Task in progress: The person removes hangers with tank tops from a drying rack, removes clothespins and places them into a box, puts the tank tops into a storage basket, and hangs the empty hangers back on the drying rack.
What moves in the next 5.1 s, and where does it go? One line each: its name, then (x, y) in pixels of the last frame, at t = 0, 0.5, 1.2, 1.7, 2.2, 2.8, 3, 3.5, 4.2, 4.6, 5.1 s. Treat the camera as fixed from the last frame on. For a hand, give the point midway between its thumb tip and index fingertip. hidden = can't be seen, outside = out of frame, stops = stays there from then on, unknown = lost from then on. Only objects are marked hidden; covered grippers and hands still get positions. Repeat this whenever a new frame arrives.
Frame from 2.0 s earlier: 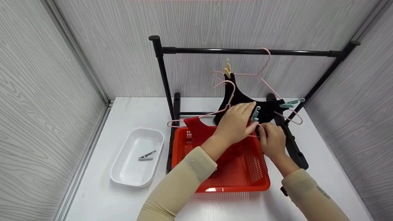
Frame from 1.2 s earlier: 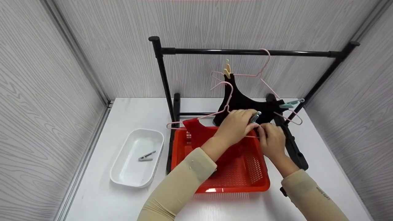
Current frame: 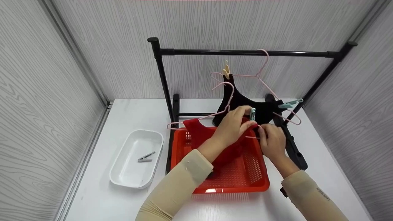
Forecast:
teal clothespin: (252, 114) (245, 116) (230, 117) (209, 119) (188, 122) (166, 130) (158, 133) (150, 138) (147, 147) (146, 149) (146, 151)
red tank top: (224, 155) (222, 155) (220, 150) stops
pink wire hanger: (226, 112) (227, 110) (230, 111) (231, 112) (233, 111) stops
left hand: (251, 113) (245, 115) (229, 115) (209, 116) (189, 119) (167, 127) (160, 130) (151, 134) (146, 145) (145, 147) (144, 149)

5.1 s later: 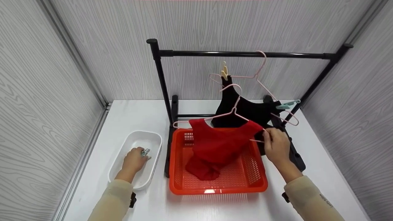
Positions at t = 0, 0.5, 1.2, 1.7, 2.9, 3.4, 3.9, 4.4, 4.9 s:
left hand: (143, 150) (144, 149) (150, 141) (159, 131) (177, 119) (187, 118) (190, 120) (190, 122) (187, 122)

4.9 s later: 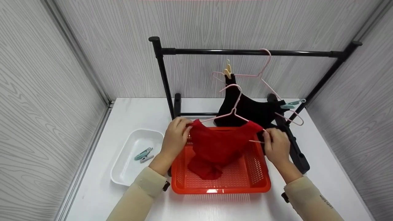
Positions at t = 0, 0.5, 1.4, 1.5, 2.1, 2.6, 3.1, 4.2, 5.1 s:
left hand: (189, 121) (185, 119) (178, 118) (177, 118) (171, 121) (171, 126) (175, 132) (189, 142) (195, 148)

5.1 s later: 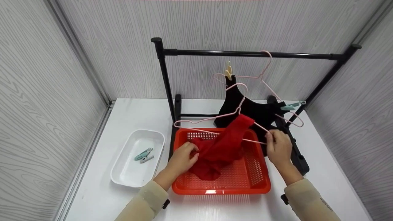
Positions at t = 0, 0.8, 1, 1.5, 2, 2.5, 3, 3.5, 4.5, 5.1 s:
left hand: (196, 149) (196, 149) (196, 147) (192, 136) (188, 123) (193, 120) (195, 122) (193, 123) stops
right hand: (266, 131) (265, 131) (266, 131) (265, 131) (265, 131) (265, 131) (265, 131) (263, 131) (264, 125) (260, 119)

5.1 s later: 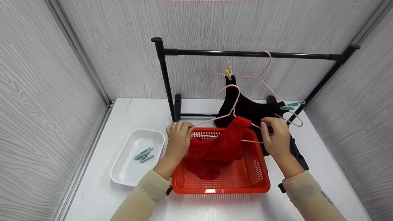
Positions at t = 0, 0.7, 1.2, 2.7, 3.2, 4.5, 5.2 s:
red tank top: (217, 152) (217, 151) (218, 152) (223, 159) stops
pink wire hanger: (232, 115) (232, 116) (232, 117) (221, 116) (217, 114) (212, 112) (212, 110)
left hand: (191, 124) (191, 124) (191, 125) (183, 126) (179, 125) (175, 124) (176, 124)
right hand: (260, 118) (238, 116) (240, 117) (262, 117) (267, 117) (269, 123) (262, 127)

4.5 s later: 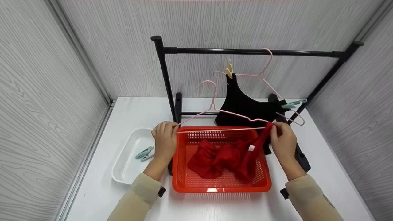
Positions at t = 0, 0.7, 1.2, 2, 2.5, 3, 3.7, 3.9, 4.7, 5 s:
right hand: (270, 122) (264, 126) (252, 130) (236, 147) (234, 150) (236, 145) (244, 134) (247, 130) (258, 118) (254, 120)

